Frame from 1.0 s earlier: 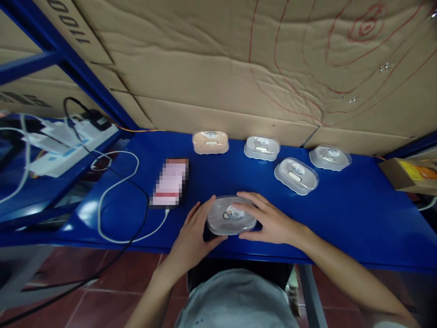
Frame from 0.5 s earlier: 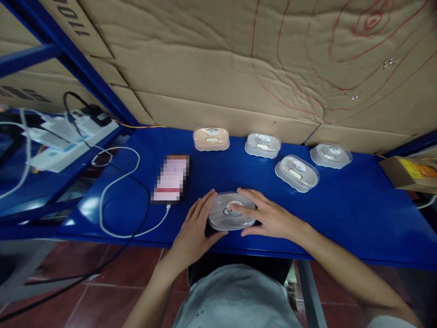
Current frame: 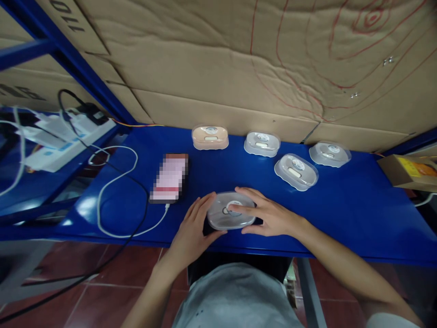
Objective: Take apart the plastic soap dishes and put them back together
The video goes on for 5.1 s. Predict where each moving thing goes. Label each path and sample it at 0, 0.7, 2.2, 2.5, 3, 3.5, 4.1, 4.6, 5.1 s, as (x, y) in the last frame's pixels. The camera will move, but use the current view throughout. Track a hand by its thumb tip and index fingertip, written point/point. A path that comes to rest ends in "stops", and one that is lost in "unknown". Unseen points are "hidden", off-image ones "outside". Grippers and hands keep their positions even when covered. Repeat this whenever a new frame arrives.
clear soap dish lid with sticker: (231, 209) (232, 208) (269, 174) (293, 169) (303, 169) stops
grey slotted soap dish insert: (231, 212) (232, 212) (269, 177) (293, 173) (302, 172) stops
clear soap dish lid with sticker: (210, 136) (210, 136) (210, 136) (210, 136) (213, 142) (224, 162) (210, 153) stops
peach slotted soap dish insert: (210, 138) (210, 138) (210, 138) (210, 138) (213, 145) (224, 165) (210, 156) stops
clear soap dish lid with sticker: (262, 142) (262, 142) (262, 142) (262, 142) (264, 141) (260, 155) (260, 168) (260, 153) (271, 150)
grey slotted soap dish insert: (262, 145) (262, 145) (262, 145) (262, 145) (263, 144) (259, 158) (259, 187) (257, 181) (257, 182)
grey soap dish with clear lid: (296, 171) (296, 171) (305, 169) (312, 159) (317, 159) stops
grey soap dish with clear lid: (330, 154) (330, 154) (330, 154) (338, 154) (342, 153) stops
left hand: (222, 227)/(217, 195) (221, 226)/(224, 201) (236, 165)/(246, 150) (233, 160)/(237, 145) (225, 153)/(219, 138) (247, 165)/(244, 162) (257, 200)/(254, 150) (244, 197)/(252, 163) (250, 195)/(255, 167)
right hand: (243, 232)/(229, 209) (242, 230)/(229, 208) (268, 187)/(262, 169) (287, 179)/(281, 161) (265, 168)/(258, 148) (255, 171)/(255, 152) (255, 180)/(254, 164) (258, 159)/(253, 150) (254, 196)/(253, 167)

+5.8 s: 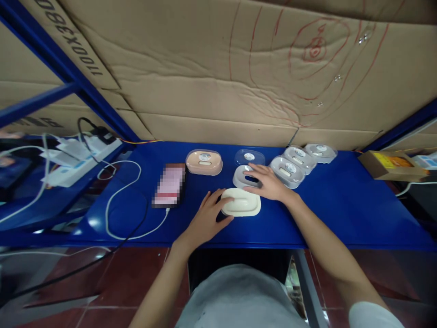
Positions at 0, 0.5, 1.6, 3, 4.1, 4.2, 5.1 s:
clear soap dish lid with sticker: (204, 160) (204, 160) (216, 200) (218, 162) stops
peach slotted soap dish insert: (204, 163) (204, 163) (216, 203) (215, 199) (212, 183) stops
cream soap dish base: hidden hidden hidden (213, 223) (214, 211) (214, 212) (217, 221)
grey slotted soap dish insert: (249, 178) (249, 168) stops
cream soap dish base: (240, 202) (246, 207) (262, 191) (262, 191) (251, 190) stops
left hand: (231, 216)/(235, 197) (234, 218)/(234, 212) (216, 215)/(205, 190) (208, 235)/(190, 207) (205, 227)/(205, 218) (205, 227)/(205, 218) (195, 228)/(184, 214)
right hand: (245, 188)/(243, 173) (246, 176)/(240, 171) (224, 216)/(216, 194) (214, 208)/(209, 198) (248, 205)/(239, 196) (249, 202)/(240, 195) (242, 223)/(226, 221)

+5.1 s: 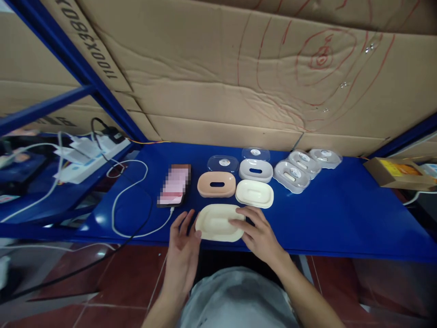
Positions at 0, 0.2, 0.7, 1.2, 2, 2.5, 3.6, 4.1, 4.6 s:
clear soap dish lid with sticker: (223, 164) (223, 164) (223, 164) (223, 164) (210, 171) (206, 204) (208, 197) (209, 200) (208, 205)
peach slotted soap dish insert: (216, 184) (216, 184) (213, 180) (206, 210) (208, 206) (205, 207) (206, 200) (206, 202) (204, 205)
cream soap dish base: (220, 222) (208, 224) (203, 220) (205, 225) (208, 210) hidden hidden hidden hidden
left hand: (199, 229)/(188, 215) (192, 230)/(188, 213) (186, 229)/(189, 212) (191, 215)/(198, 202) (186, 206)/(201, 198) (186, 209)/(202, 199) (185, 197)/(201, 189) (185, 201)/(202, 193) (186, 205)/(202, 196)
right hand: (245, 226)/(229, 223) (237, 221)/(220, 219) (219, 198)/(214, 192) (218, 226)/(208, 220) (210, 185)/(208, 162) (206, 228)/(200, 193) (209, 223)/(204, 188) (209, 222)/(203, 192) (208, 225)/(201, 199)

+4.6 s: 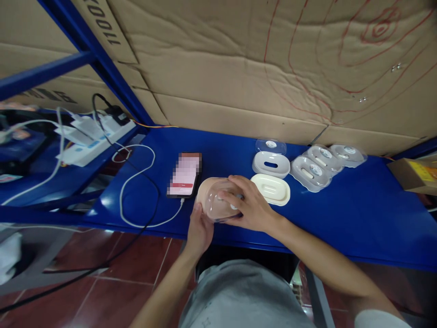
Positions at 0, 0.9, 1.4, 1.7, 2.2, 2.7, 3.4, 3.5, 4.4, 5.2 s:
clear soap dish lid with sticker: (224, 200) (225, 193) (226, 176) (229, 153) (229, 141) stops
peach slotted soap dish insert: (218, 199) (222, 194) (226, 179) (229, 156) (229, 143) stops
grey slotted soap dish insert: (271, 164) (271, 164) (271, 164) (271, 164) (271, 164) (271, 164) (273, 163) (272, 164) (248, 189) (250, 190)
cream soap dish base: (271, 190) (271, 190) (271, 190) (271, 190) (271, 190) (267, 187) (255, 189) (256, 190) (250, 192) (251, 192)
left hand: (201, 198)/(216, 189) (208, 196)/(218, 188) (210, 200)/(200, 180) (188, 188)/(178, 173) (192, 191)/(182, 177) (244, 212)/(248, 196) (235, 192)/(238, 188) (236, 193)/(239, 187) (233, 190)/(239, 184) (226, 188)/(245, 185)
right hand: (221, 219)/(217, 193) (220, 223)/(224, 175) (226, 197)/(226, 162) (227, 168)/(224, 143) (231, 155)/(226, 131) (260, 197)/(257, 189) (270, 177)/(265, 165) (269, 176)/(264, 167) (244, 211)/(239, 195) (250, 211)/(240, 200)

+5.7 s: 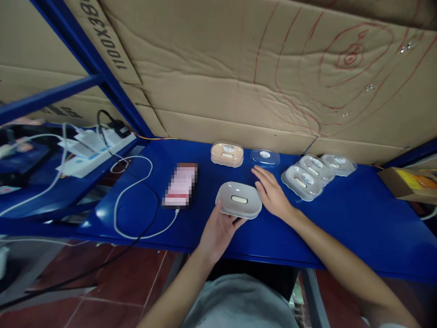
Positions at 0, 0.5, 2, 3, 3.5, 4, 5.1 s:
clear soap dish lid with sticker: (265, 158) (262, 169) (247, 202) (258, 188) (256, 187) (255, 187) (253, 191)
grey slotted soap dish insert: (239, 200) (242, 201) (245, 201) (257, 190) (255, 191) (255, 188) (252, 193)
left hand: (222, 197)/(231, 189) (225, 198)/(232, 189) (236, 210)/(235, 190) (254, 180)/(251, 179) (248, 174)/(252, 178) (251, 180)/(250, 169) (247, 181)/(242, 168)
right hand: (258, 183)/(250, 168) (251, 177)/(253, 159) (260, 192)/(256, 174) (271, 187)/(267, 174) (260, 205)/(269, 171) (260, 208)/(269, 174) (259, 210)/(257, 183)

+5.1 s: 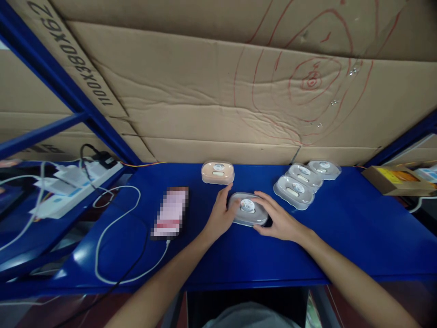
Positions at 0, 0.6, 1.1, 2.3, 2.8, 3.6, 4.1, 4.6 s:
clear soap dish lid with sticker: (294, 190) (294, 190) (290, 186) (256, 198) (260, 200) stops
grey slotted soap dish insert: (294, 192) (294, 192) (288, 189) (244, 236) (241, 240) (259, 209) (248, 226) (249, 231)
cream soap dish base: hidden hidden hidden (243, 239) (242, 242) (253, 247) (253, 270) (234, 261)
clear soap dish lid with sticker: (247, 208) (251, 169) stops
grey slotted soap dish insert: (247, 210) (251, 171) stops
left hand: (240, 199)/(234, 186) (234, 197)/(235, 187) (242, 202)/(244, 197) (238, 256)/(239, 244) (242, 256)/(230, 222) (248, 269)/(248, 242) (246, 293)/(249, 270) (240, 278)/(216, 240)
right hand: (256, 227)/(250, 200) (247, 210)/(244, 198) (283, 197)/(284, 176) (256, 208)/(252, 191) (244, 267)/(231, 233) (257, 227)/(251, 207) (248, 247)/(240, 225) (251, 253)/(241, 227)

